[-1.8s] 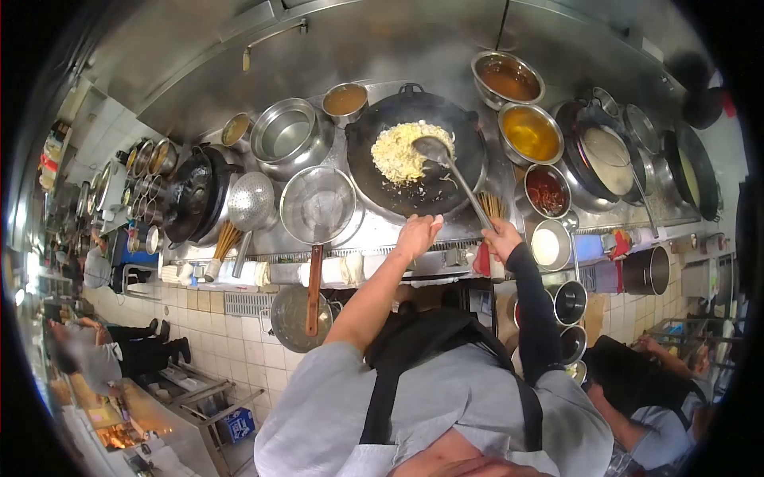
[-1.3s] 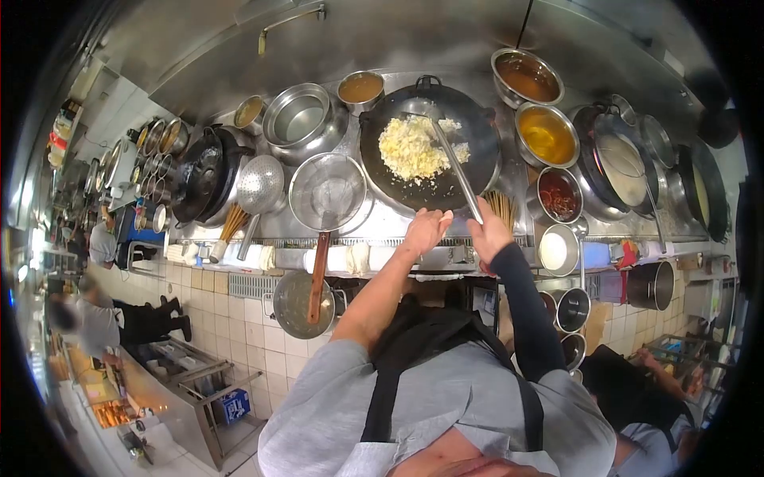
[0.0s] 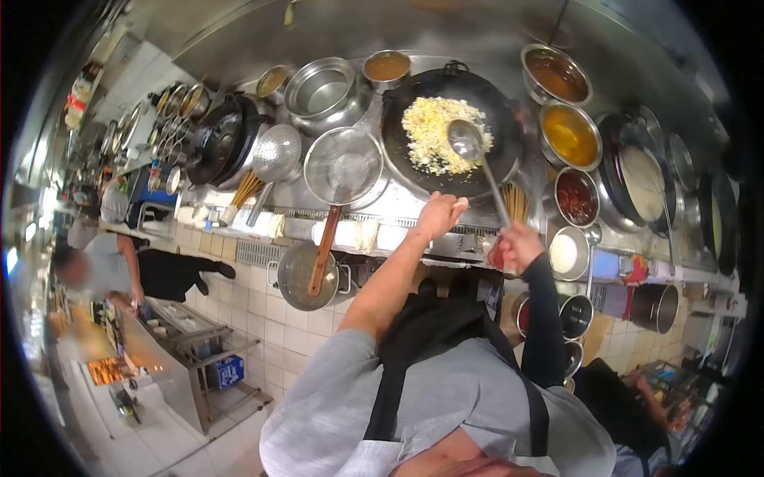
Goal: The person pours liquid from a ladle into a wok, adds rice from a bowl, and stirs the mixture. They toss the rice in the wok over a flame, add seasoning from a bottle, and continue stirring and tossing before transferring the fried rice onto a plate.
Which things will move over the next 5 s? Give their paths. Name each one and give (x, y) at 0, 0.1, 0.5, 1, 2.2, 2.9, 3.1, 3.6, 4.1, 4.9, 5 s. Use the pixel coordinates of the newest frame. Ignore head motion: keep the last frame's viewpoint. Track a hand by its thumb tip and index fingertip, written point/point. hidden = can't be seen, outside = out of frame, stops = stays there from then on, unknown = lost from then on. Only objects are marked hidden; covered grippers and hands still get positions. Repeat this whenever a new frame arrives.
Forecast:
black wok: (451, 134) (447, 134) (436, 142) (443, 177) (445, 134) stops
long metal ladle with wooden grip: (489, 179) (484, 164) (472, 201) (485, 194) (481, 172) (473, 101) (474, 88) (462, 101) (448, 109) (468, 133) (474, 142)
pink folded cloth: (461, 203) (460, 203) (458, 211) (452, 271) (460, 206) stops
left hand: (466, 203)/(455, 208) (465, 202)/(453, 207) (460, 212)/(453, 217) (454, 274)/(450, 269) (462, 211)/(455, 211) stops
right hand: (504, 228)/(504, 226) (495, 205)/(493, 204) (511, 273)/(512, 245) (511, 263)/(516, 239) (536, 198)/(527, 176) (481, 52)/(488, 65) (482, 31)/(487, 49) (467, 41)/(474, 56) (451, 55)/(459, 70) (488, 97)/(490, 115) (487, 110)/(492, 128)

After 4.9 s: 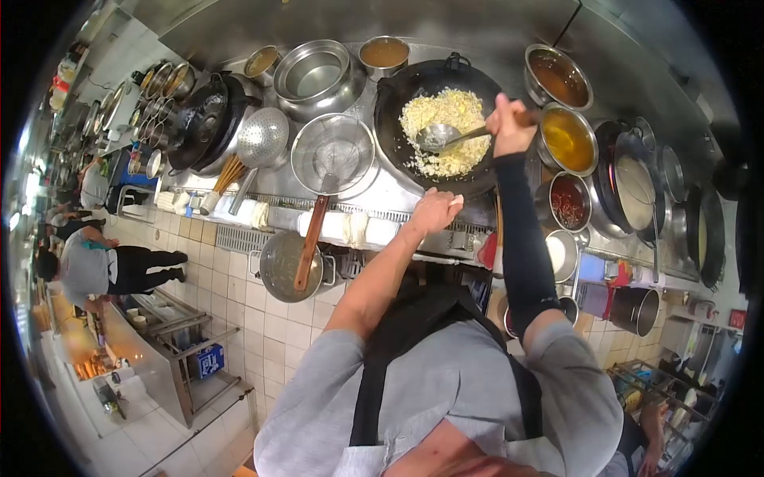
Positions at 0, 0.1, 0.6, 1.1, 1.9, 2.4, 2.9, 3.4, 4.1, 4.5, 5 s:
black wok: (443, 129) (444, 127) (446, 127) (448, 127) (438, 181) (435, 186) (439, 172) (440, 159) (442, 165) (443, 151) (448, 124)
long metal ladle with wooden grip: (475, 134) (485, 145) (502, 147) (503, 97) (495, 114) (492, 139) (492, 140) (485, 137) (503, 117) (491, 114) (487, 111)
pink folded cloth: (457, 200) (457, 199) (457, 200) (456, 200) (451, 267) (448, 271) (453, 246) (459, 227) (444, 263) (449, 240) (457, 198)
left hand: (460, 206)/(450, 207) (459, 206)/(449, 207) (459, 206)/(448, 209) (461, 204)/(449, 207) (455, 271)/(444, 266) (451, 281)/(443, 275) (459, 249)/(443, 246) (463, 227)/(450, 223) (446, 270)/(436, 265) (450, 251)/(442, 245) (461, 206)/(451, 205)
right hand: (500, 99)/(501, 118) (501, 113)/(503, 133) (525, 120)/(531, 139) (528, 43)/(531, 63) (531, 46)/(541, 71) (529, 69)/(541, 96) (538, 73)/(542, 101) (509, 79)/(517, 100) (550, 66)/(554, 92) (532, 71)/(536, 92) (491, 55)/(502, 71)

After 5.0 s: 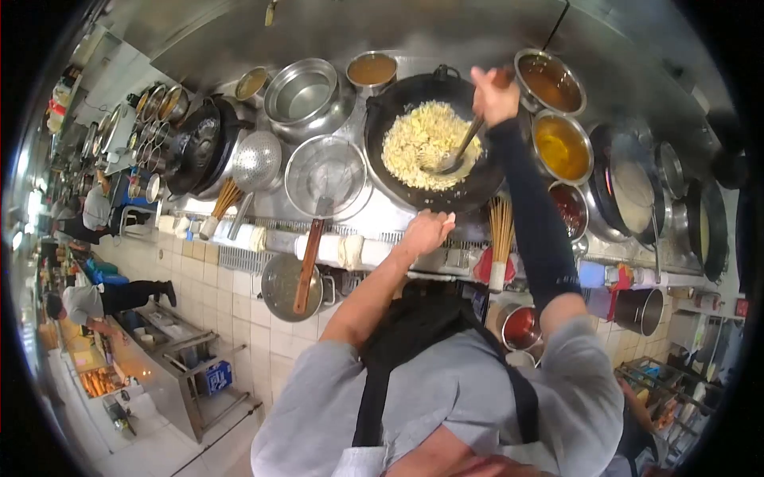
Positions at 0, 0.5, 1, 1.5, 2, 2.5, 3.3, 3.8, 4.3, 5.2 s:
black wok: (436, 143) (436, 142) (435, 144) (437, 144) (433, 148) (427, 150) (435, 146) (432, 145) (427, 167) (426, 170)
long metal ladle with wooden grip: (472, 132) (477, 126) (479, 129) (458, 119) (451, 145) (447, 160) (486, 163) (460, 133) (453, 172) (460, 170)
pink folded cloth: (449, 218) (451, 217) (450, 217) (450, 218) (450, 220) (449, 221) (449, 218) (447, 219) (450, 242) (447, 242)
left hand: (453, 227)/(442, 226) (454, 227)/(442, 228) (454, 223)/(441, 227) (454, 222)/(442, 226) (455, 227)/(442, 230) (451, 228)/(442, 228) (453, 225)/(442, 225) (451, 224)/(438, 226) (454, 249)/(442, 247) (449, 251)/(436, 248)
right hand: (473, 73)/(485, 88) (493, 81)/(501, 99) (502, 81)/(509, 103) (453, 62)/(456, 79) (465, 94)/(471, 113) (480, 116)/(482, 136) (512, 141)/(514, 155) (474, 96)/(480, 115) (466, 114)/(474, 133) (475, 116)/(483, 134)

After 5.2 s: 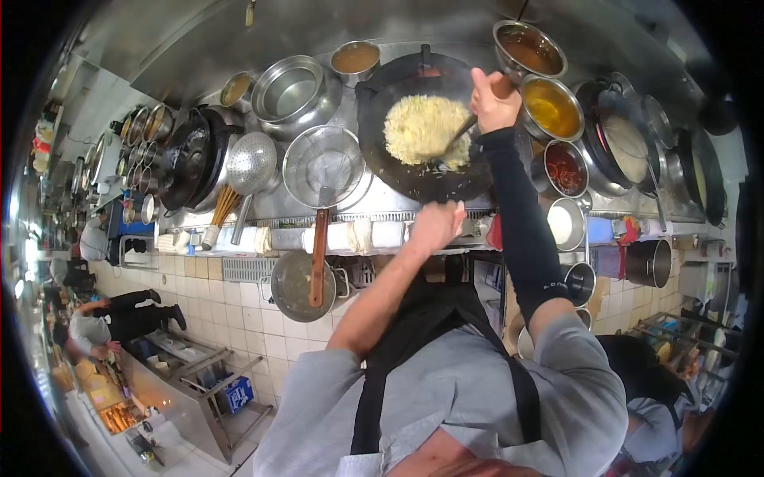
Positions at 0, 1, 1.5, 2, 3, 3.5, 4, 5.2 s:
black wok: (427, 140) (432, 141) (426, 121) (428, 121) (427, 122) (427, 122) (430, 120) (439, 120)
long metal ladle with wooden grip: (466, 126) (471, 105) (449, 100) (449, 82) (450, 102) (472, 127) (482, 130) (430, 173)
pink folded cloth: (460, 207) (454, 226) (454, 188) (454, 187) (454, 187) (454, 188) (455, 188) (441, 197)
left hand: (462, 215)/(448, 216) (458, 234)/(450, 226) (457, 184)/(448, 184) (458, 192)/(449, 190) (461, 193)/(451, 196) (460, 193)/(450, 195) (460, 192)/(451, 194) (423, 182)/(430, 193)
right hand: (472, 73)/(482, 89) (504, 53)/(510, 73) (440, 47)/(451, 61) (460, 33)/(466, 51) (457, 55)/(464, 72) (492, 89)/(500, 106) (505, 104)/(510, 120) (546, 404)/(555, 400)

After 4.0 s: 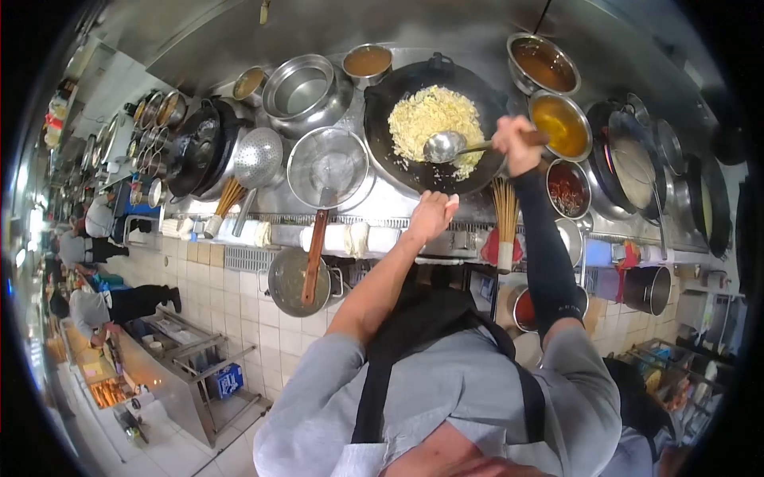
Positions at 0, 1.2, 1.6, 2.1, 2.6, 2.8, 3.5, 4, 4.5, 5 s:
long metal ladle with wooden grip: (480, 147) (419, 165) (413, 163) (404, 162) (395, 160) (385, 138) (454, 193) (472, 194) stops
squeeze bottle of dark sauce: hidden hidden hidden outside (525, 260) (470, 209) (550, 385) hidden hidden hidden
pink folded cloth: (452, 200) (438, 208) stops
left hand: (456, 206)/(448, 207) (420, 192)/(427, 203) (473, 249)/(469, 254) (411, 208)/(412, 221) (376, 212)/(379, 207) (356, 202)/(356, 182) (466, 266)/(465, 253) (458, 383)/(466, 373) (439, 411)/(448, 403) (442, 375)/(448, 362)
right hand: (506, 122)/(509, 139) (520, 423)/(531, 420) unknown

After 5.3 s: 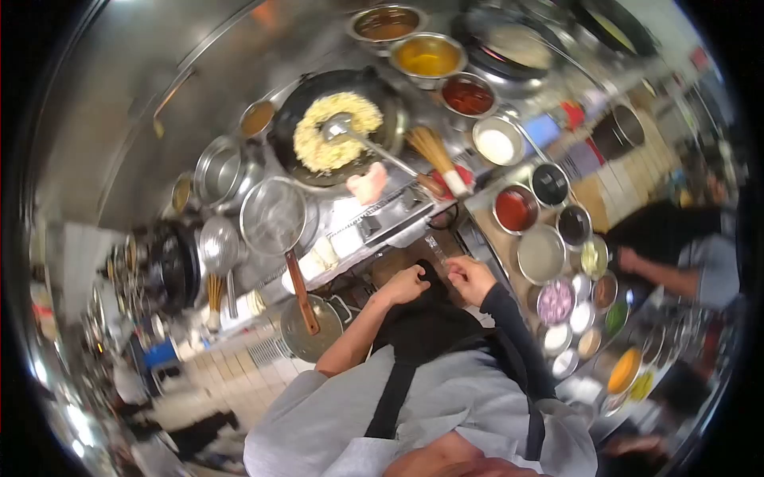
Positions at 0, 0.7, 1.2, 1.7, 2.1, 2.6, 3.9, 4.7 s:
black wok: (335, 128) (338, 129) (337, 129) (347, 158) (356, 163) (347, 150) (339, 131) (351, 163)
long metal ladle with wooden grip: (382, 151) (387, 151) (378, 133) (378, 161) (368, 129) (375, 135) (354, 152) (398, 155)
pink folded cloth: (368, 182) (375, 169) (376, 168) (373, 183) (402, 221) (394, 193) (372, 176) (380, 198)
left hand: (428, 282)/(422, 274) (372, 179)/(370, 177) (375, 178)/(373, 175) (360, 174)/(359, 185) (400, 229)/(396, 223) (393, 197)/(387, 202) (371, 175)/(368, 180) (371, 192)/(365, 200)
right hand: (454, 274)/(449, 263) (428, 184)/(419, 164) (408, 161)/(408, 158) (466, 180)/(448, 170) (427, 168)/(421, 152) (429, 157)/(424, 145) (395, 177)/(386, 158) (481, 175)/(464, 160)

